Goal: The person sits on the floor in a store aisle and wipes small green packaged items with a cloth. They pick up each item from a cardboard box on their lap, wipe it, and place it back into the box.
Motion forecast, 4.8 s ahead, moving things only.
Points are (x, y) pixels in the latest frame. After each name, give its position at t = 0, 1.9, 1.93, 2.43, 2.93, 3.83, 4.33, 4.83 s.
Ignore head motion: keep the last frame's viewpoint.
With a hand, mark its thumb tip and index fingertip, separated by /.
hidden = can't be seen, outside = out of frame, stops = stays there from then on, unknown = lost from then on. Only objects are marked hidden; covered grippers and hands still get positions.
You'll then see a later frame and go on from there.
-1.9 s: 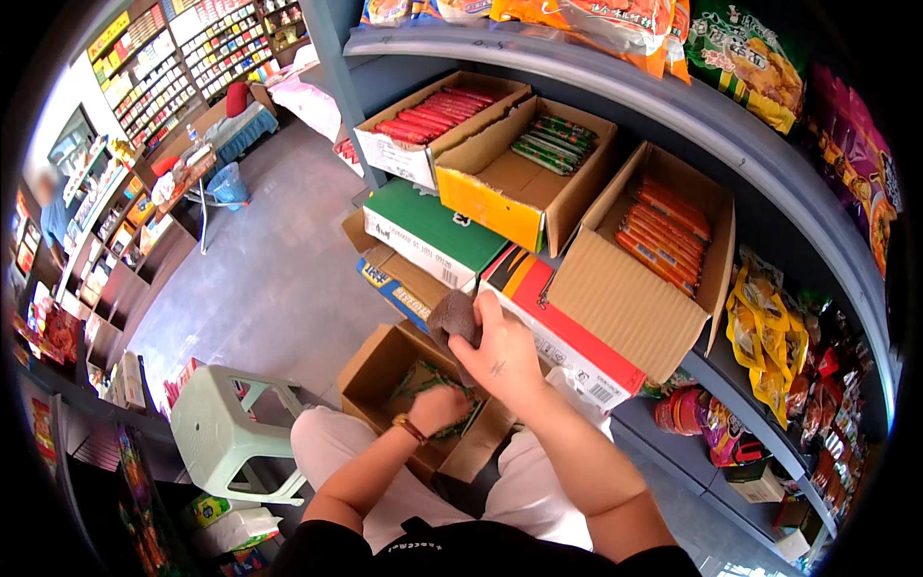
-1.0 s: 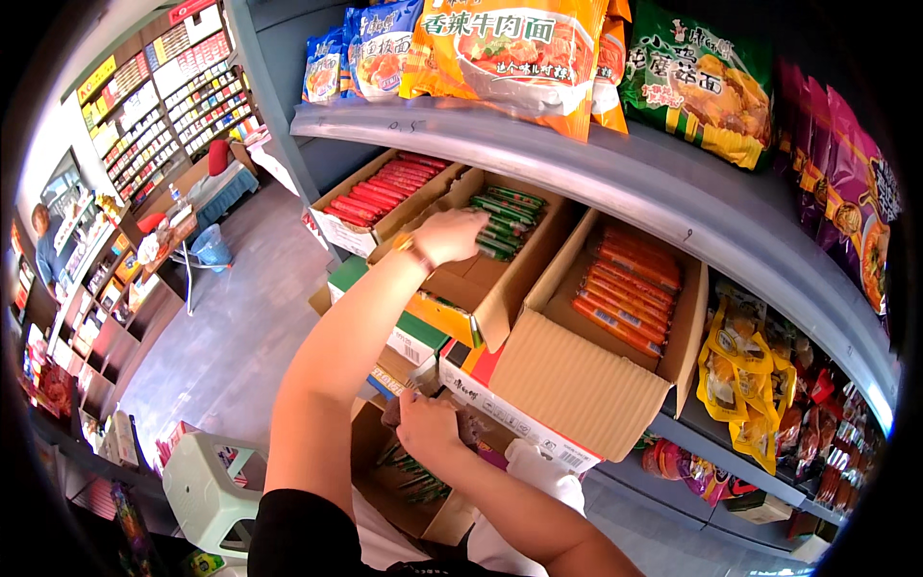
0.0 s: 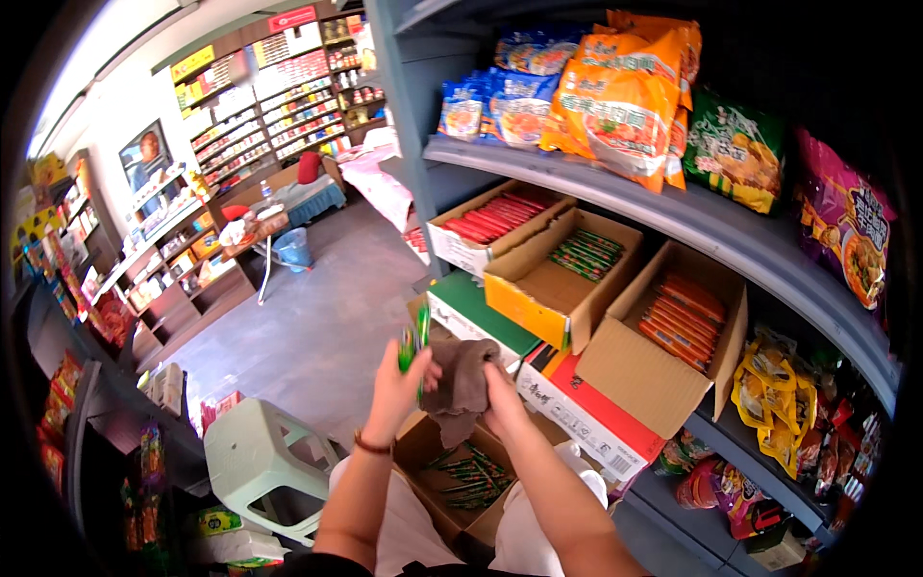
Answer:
brown cloth: (460, 384) (459, 421) (464, 415) (493, 399) (462, 421) (458, 422) (492, 402) (495, 404)
green sausage sticks: (415, 340) (452, 406) (454, 404) (435, 466) hidden hidden (465, 499) hidden
left hand: (433, 352)/(425, 353) (452, 434)/(457, 436) (455, 434)/(460, 435) (448, 466)/(446, 464) (458, 451)/(449, 421) (444, 438)/(457, 446) (486, 522)/(478, 502) (468, 484)/(467, 478)
right hand: (475, 366)/(470, 356) (468, 407)/(474, 385) (474, 402)/(480, 382) (510, 376)/(514, 366) (469, 400)/(478, 385) (461, 405)/(478, 380) (509, 381)/(520, 367) (507, 383)/(518, 373)

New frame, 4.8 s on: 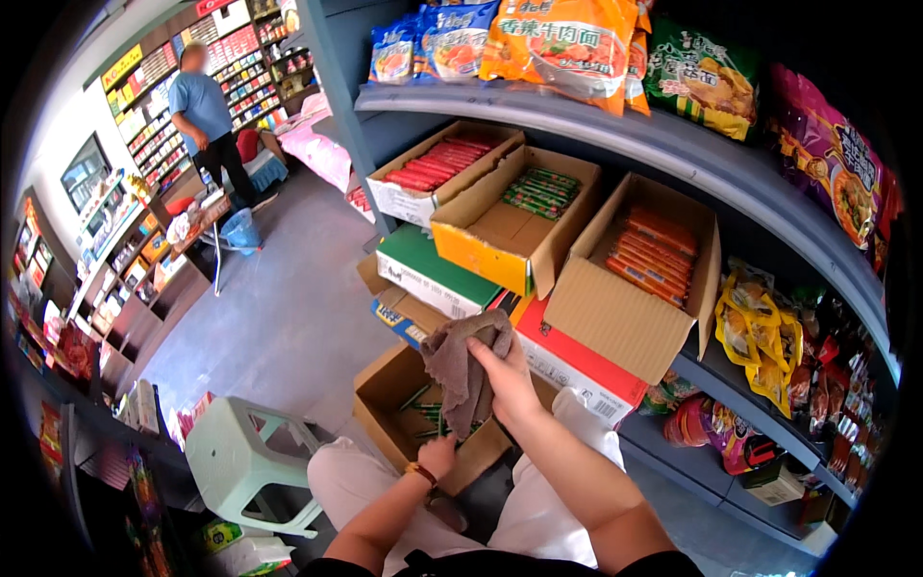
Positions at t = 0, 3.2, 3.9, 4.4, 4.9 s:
brown cloth: (461, 364) (450, 370) (442, 365) stops
green sausage stick: hidden hidden (453, 336) (439, 391) (436, 396)
left hand: (450, 447)/(449, 441) outside (424, 388)/(434, 387) (445, 406)/(435, 394) (444, 406)/(434, 395)
right hand: (471, 340)/(482, 326) (458, 339)/(456, 329) (451, 342)/(450, 332) (458, 338)/(460, 324) (458, 341)/(464, 325)

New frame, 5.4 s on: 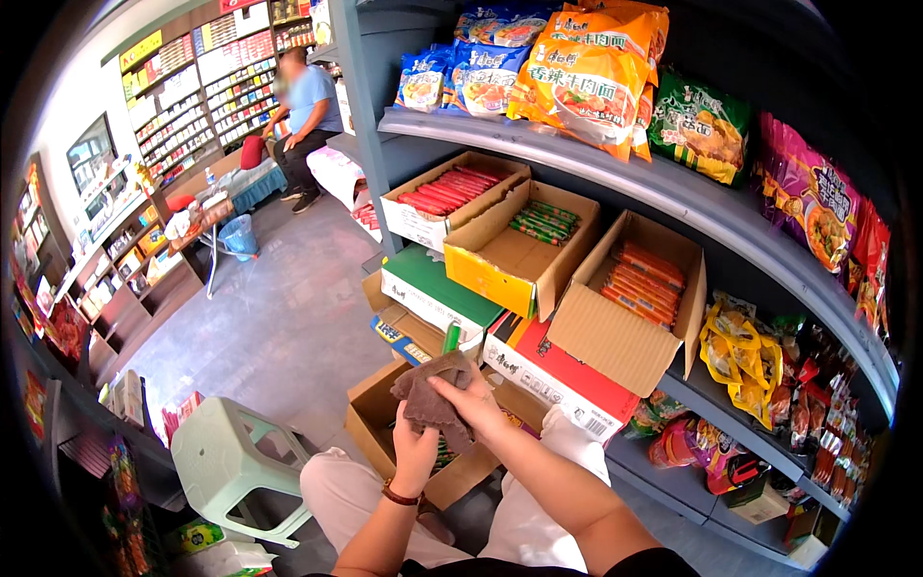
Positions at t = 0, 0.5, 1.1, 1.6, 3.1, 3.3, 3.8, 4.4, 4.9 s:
brown cloth: (431, 398) (465, 379) (458, 376) (455, 370) (422, 383) (432, 381) (432, 384) (448, 380) (450, 382)
green sausage stick: (446, 358) (438, 419) hidden hidden hidden hidden hidden hidden hidden
green sausage stick: hidden hidden hidden (551, 230) (428, 348) (445, 346) (437, 346) (417, 417) hidden
left hand: (436, 413)/(428, 398) (423, 427)/(419, 422) (531, 239)/(536, 238) (539, 235)/(544, 229) (416, 393)/(419, 391) (429, 399)/(423, 392) (425, 393)/(430, 388) (411, 433)/(405, 427) (518, 246)/(522, 234)
right hand: (436, 377)/(445, 359) (480, 352)/(485, 346) (458, 342)/(461, 338) (463, 335)/(466, 335) (424, 370)/(421, 362) (437, 361)/(438, 350) (434, 364)/(436, 351) (463, 349)/(468, 343) (459, 347)/(463, 340)

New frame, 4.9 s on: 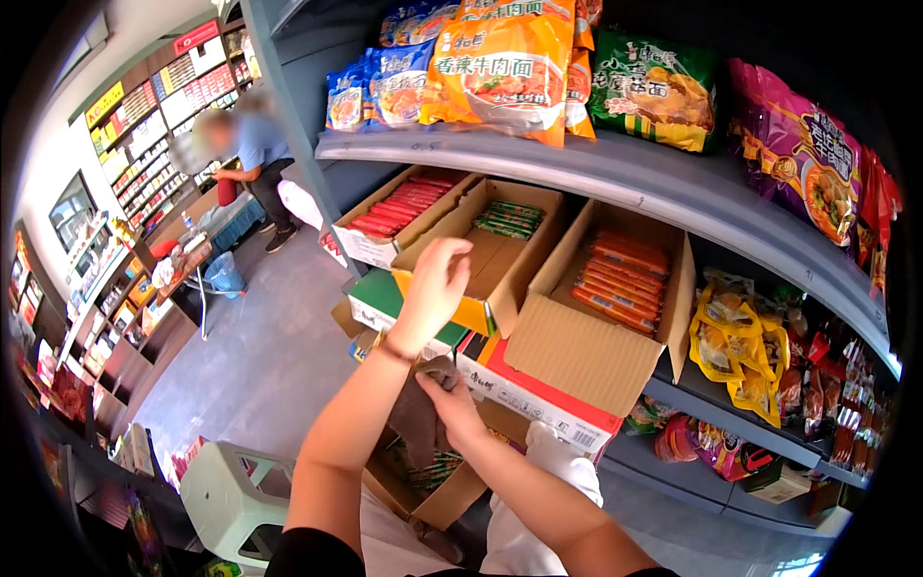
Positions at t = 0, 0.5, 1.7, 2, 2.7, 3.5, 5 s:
brown cloth: (418, 411) hidden (384, 419) (385, 419) (390, 426) (414, 424) (396, 389)
left hand: (465, 262)/(467, 248) (509, 232)/(507, 228) (390, 433)/(374, 419) (387, 446)/(383, 436) (382, 450)/(392, 437) (382, 450)/(378, 444) (416, 268)/(406, 256)
right hand: (421, 375)/(428, 365) (399, 379)/(391, 368) (382, 398)/(384, 381) (392, 384)/(391, 373) (393, 400)/(393, 386) (412, 397)/(429, 378) (424, 351)/(405, 351)

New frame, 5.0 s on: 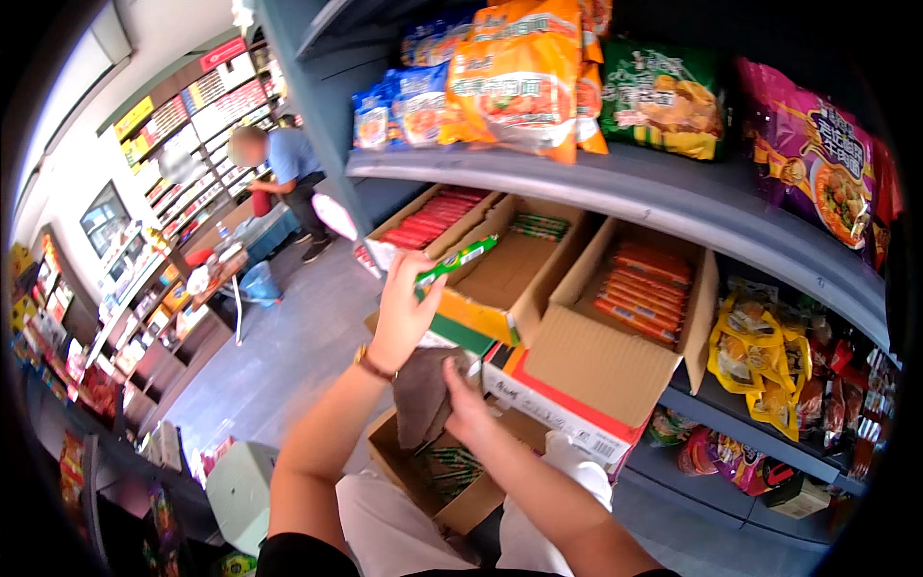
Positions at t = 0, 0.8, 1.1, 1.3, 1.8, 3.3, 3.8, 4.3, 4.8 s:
brown cloth: (423, 395) (397, 433) (402, 448) (422, 430) (413, 449) (437, 410) (437, 401) stops
green sausage stick: (457, 260) (391, 479) (404, 403) (408, 396) (420, 379) hidden hidden hidden hidden
green sausage stick: hidden hidden hidden hidden hidden hidden hidden (544, 227) (426, 388)
left hand: (442, 280)/(432, 268) (401, 481)/(388, 471) (404, 458)/(394, 443) (413, 453)/(427, 453) (420, 459)/(424, 449) (505, 249)/(509, 240) (549, 231)/(555, 219) (524, 229)/(530, 219) (413, 415)/(404, 410)
right hand: (451, 360)/(433, 359) (421, 389)/(395, 383) (400, 423)/(395, 408) (430, 392)/(419, 392) (410, 421)/(414, 407) (453, 376)/(456, 374) (427, 383)/(428, 367) (445, 360)/(448, 358) (463, 362)/(446, 363)

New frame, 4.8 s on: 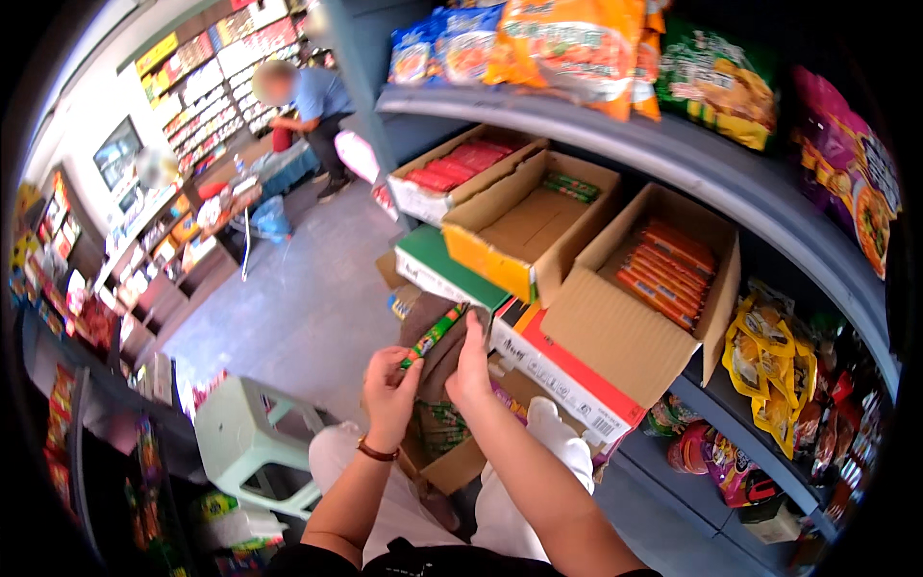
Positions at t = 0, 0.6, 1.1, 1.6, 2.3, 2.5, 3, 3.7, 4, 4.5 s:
brown cloth: (437, 346) (407, 367) (413, 383) (423, 369) (406, 393) (416, 392) (439, 389) (413, 353) (398, 370) (445, 379)
green sausage stick: (434, 335) (414, 360) (418, 342) (436, 363) (427, 336) (400, 359) (381, 388) hidden hidden hidden
left hand: (416, 361)/(407, 355) (414, 397)/(403, 391) (405, 391)/(413, 394) (430, 398)/(418, 393) (401, 394)/(405, 391) (387, 374)/(383, 363) (374, 369)/(380, 370) (381, 335)/(380, 337) (349, 328)/(348, 322) (436, 281)/(434, 260)
right hand: (475, 313)/(456, 312) (422, 342)/(432, 340) (407, 362)/(411, 350) (437, 330)/(442, 322) (403, 359)/(412, 344) (395, 380)/(407, 356) (432, 347)/(442, 346) (472, 315)/(445, 331) (430, 357)/(426, 355) (468, 327)/(463, 337)

